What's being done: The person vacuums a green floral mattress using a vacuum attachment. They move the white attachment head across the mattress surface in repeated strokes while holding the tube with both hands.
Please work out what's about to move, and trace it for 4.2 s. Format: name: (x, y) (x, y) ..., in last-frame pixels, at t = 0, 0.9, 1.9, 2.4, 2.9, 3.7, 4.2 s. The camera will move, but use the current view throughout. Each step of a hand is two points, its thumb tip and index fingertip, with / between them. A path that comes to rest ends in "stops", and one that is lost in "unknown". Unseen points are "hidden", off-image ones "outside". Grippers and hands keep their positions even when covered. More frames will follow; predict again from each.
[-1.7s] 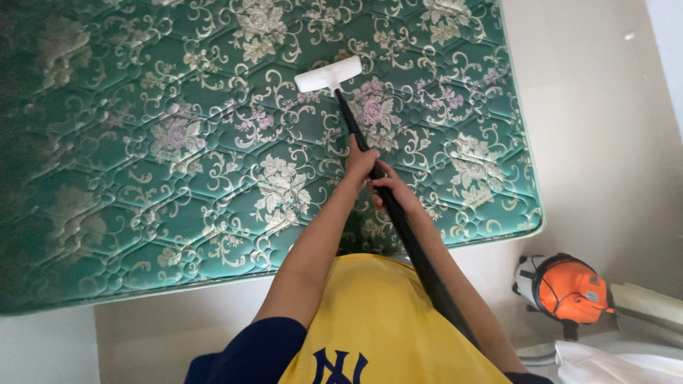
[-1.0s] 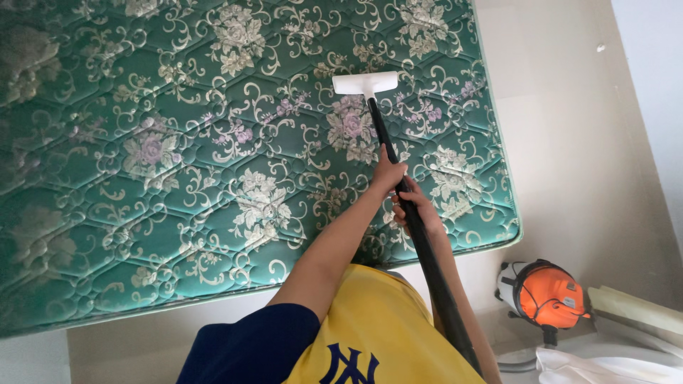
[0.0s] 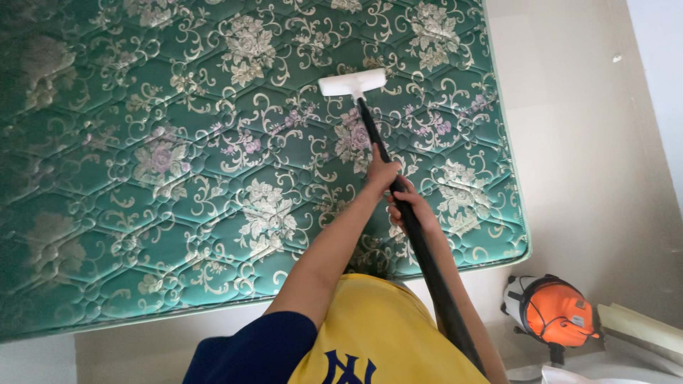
black vacuum tube with white head: (398, 192) (377, 170) (367, 139) (383, 139) (361, 154) (349, 169) (387, 183)
left hand: (397, 165)/(374, 144) (372, 142)/(347, 123) (364, 111)/(340, 98) (380, 113)/(356, 96) (357, 126)/(333, 113) (343, 141)/(320, 125) (388, 154)/(366, 134)
right hand: (398, 194)/(396, 174) (376, 169)/(377, 150) (367, 137)/(368, 121) (380, 134)/(383, 119) (359, 152)/(362, 134) (345, 170)/(347, 153) (385, 182)/(388, 164)

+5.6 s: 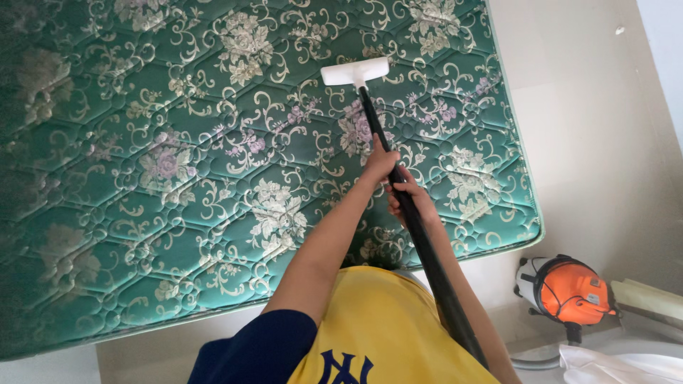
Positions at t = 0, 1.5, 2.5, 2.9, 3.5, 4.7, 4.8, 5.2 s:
black vacuum tube with white head: (398, 183) (356, 194) (363, 207) (389, 211) (401, 214) (407, 221) (388, 222) (352, 229)
left hand: (395, 155)/(370, 134) (348, 167)/(321, 147) (355, 178)/(329, 157) (381, 181)/(354, 159) (398, 183)/(372, 160) (406, 196)/(381, 168) (385, 197)/(359, 169) (345, 192)/(318, 177)
right hand: (399, 185)/(398, 165) (353, 198)/(350, 176) (362, 212)/(358, 190) (387, 217)/(384, 194) (401, 221)/(396, 199) (412, 229)/(405, 205) (395, 228)/(388, 206) (346, 234)/(345, 210)

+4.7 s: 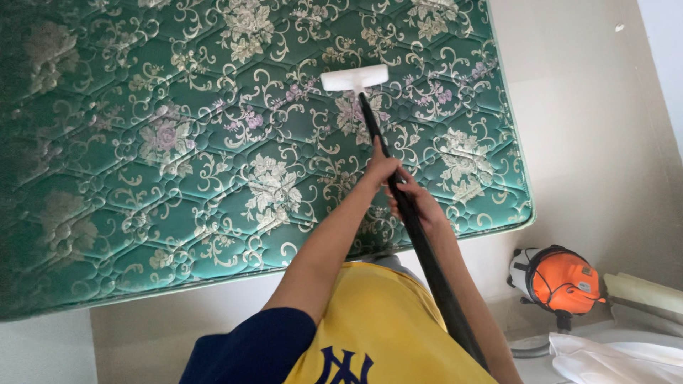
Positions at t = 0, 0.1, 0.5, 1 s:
black vacuum tube with white head: (396, 185) (378, 186) (342, 191) (393, 197)
left hand: (397, 164)/(374, 138) (377, 164)/(353, 138) (337, 158)/(312, 144) (396, 170)/(378, 144)
right hand: (399, 185)/(394, 165) (382, 185)/(378, 167) (335, 189)/(336, 170) (393, 195)/(392, 177)

